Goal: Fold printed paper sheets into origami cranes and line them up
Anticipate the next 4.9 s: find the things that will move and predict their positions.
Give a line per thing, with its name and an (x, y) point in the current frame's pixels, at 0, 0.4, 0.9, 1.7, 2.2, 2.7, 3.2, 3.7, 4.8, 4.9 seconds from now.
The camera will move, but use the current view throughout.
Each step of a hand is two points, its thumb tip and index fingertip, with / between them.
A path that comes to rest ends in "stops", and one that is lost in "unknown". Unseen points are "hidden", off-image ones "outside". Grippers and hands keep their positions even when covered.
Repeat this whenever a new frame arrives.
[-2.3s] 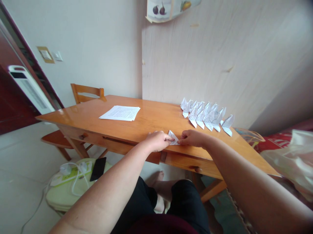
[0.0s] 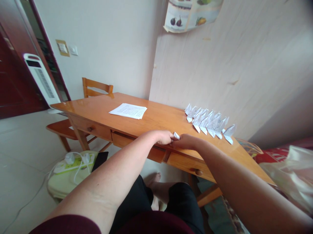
folded printed paper (origami crane in progress): (176, 136) (176, 137) (178, 140) (177, 140) (178, 139) (177, 139) (178, 135) (184, 142) (182, 146) (182, 146)
left hand: (170, 144)/(178, 144) (173, 146)/(180, 144) (172, 146)/(179, 142) (170, 145)/(178, 142) (171, 145)/(178, 141) (172, 144)/(174, 137) (170, 140)/(171, 141) (172, 144)/(174, 143) (174, 144)/(181, 144) (174, 148)/(180, 144)
right hand: (174, 143)/(177, 144) (177, 146)/(180, 147) (184, 147)/(186, 146) (183, 146)/(183, 146) (183, 144)/(184, 144) (186, 141)/(187, 140) (191, 142)/(192, 143) (190, 137)/(186, 142) (190, 138)/(189, 146) (191, 138)/(189, 145)

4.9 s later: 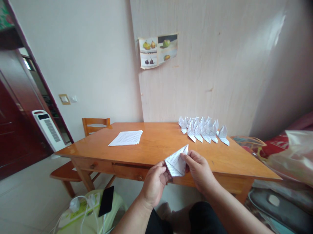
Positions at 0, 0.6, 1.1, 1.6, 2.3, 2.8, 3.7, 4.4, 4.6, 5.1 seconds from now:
folded printed paper (origami crane in progress): (177, 163) (173, 162) (171, 162) (173, 168) (171, 154) (172, 148) stops
left hand: (169, 167)/(174, 162) (169, 165)/(170, 164) (162, 163)/(163, 169) (168, 160)/(168, 167) (168, 148)/(169, 146) (172, 147)/(173, 141) (169, 144)/(171, 141) (168, 143)/(169, 142) (167, 144)/(171, 144) (168, 145)/(172, 146)
right hand: (182, 154)/(184, 160) (178, 158)/(178, 168) (169, 170)/(171, 175) (179, 155)/(179, 159) (181, 148)/(182, 150) (179, 139)/(178, 139) (178, 139)/(179, 140) (174, 148)/(174, 143) (174, 148)/(174, 143) (174, 143)/(173, 140)

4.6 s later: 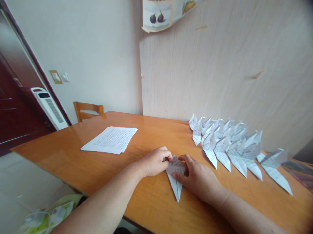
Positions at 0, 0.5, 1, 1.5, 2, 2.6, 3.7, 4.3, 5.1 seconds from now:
left hand: (166, 164)/(172, 165) (167, 165)/(174, 168) (169, 165)/(174, 167) (171, 163)/(173, 167) (175, 161)/(170, 166) (166, 170)/(170, 166) (162, 174)/(171, 169) (169, 180)/(172, 169) (169, 179)/(172, 169)
right hand: (177, 174)/(179, 162) (179, 166)/(178, 158) (176, 167)/(175, 157) (182, 167)/(177, 161) (189, 171)/(182, 168) (191, 175)/(181, 168) (191, 181)/(181, 176) (181, 186)/(181, 174) (189, 187)/(183, 179)

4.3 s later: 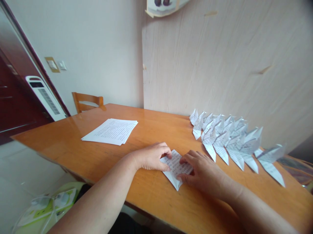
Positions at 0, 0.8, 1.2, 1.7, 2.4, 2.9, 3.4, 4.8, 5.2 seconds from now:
folded printed paper (origami crane in progress): (176, 169) (176, 169) (177, 168) (176, 167) (176, 167) (175, 165) (175, 164) (177, 159) (177, 159)
left hand: (168, 171)/(172, 160) (169, 170)/(172, 160) (170, 169)/(172, 160) (176, 160)/(171, 161) (164, 162)/(170, 160) (170, 155)/(170, 159) (168, 156)/(169, 156) (172, 153)/(171, 151) (161, 148)/(165, 149)
right hand: (180, 176)/(181, 166) (188, 177)/(182, 170) (187, 173)/(183, 170) (183, 162)/(188, 171) (184, 156)/(184, 163) (186, 163)/(181, 159) (185, 160)/(188, 162) (185, 159)/(184, 159) (185, 159)/(185, 160)

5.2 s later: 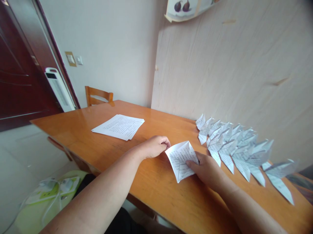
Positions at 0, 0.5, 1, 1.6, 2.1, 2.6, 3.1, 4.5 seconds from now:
folded printed paper (origami crane in progress): (181, 161) (182, 163) (184, 164) (184, 165) (184, 166) (184, 166) (184, 168) (186, 168)
left hand: (167, 147)/(170, 149) (166, 156)/(172, 156) (168, 156)/(174, 157) (168, 158)/(173, 159) (171, 161)/(173, 160) stops
right hand: (189, 162)/(189, 163) (189, 161)/(189, 162) (189, 161)/(189, 162) (189, 161)/(189, 162) (189, 161)/(190, 164) (189, 161)/(189, 163) (189, 163)/(188, 163) (198, 146)/(196, 149)

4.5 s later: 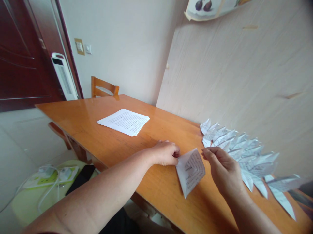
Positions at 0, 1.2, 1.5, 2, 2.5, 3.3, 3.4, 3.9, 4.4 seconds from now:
left hand: (176, 162)/(176, 160) (179, 163)/(176, 159) (179, 163)/(176, 159) (179, 162)/(179, 157) (178, 162)/(178, 159) (179, 162)/(178, 158) (179, 162)/(178, 159) (178, 161)/(178, 157) (183, 163)/(180, 161)
right hand: (205, 150)/(203, 153) (199, 172)/(200, 178) (197, 170)/(199, 176) (200, 157)/(204, 170) (196, 157)/(204, 166) (203, 173)/(202, 177) (199, 171)/(199, 175) (193, 167)/(197, 172) (192, 167)/(197, 169)

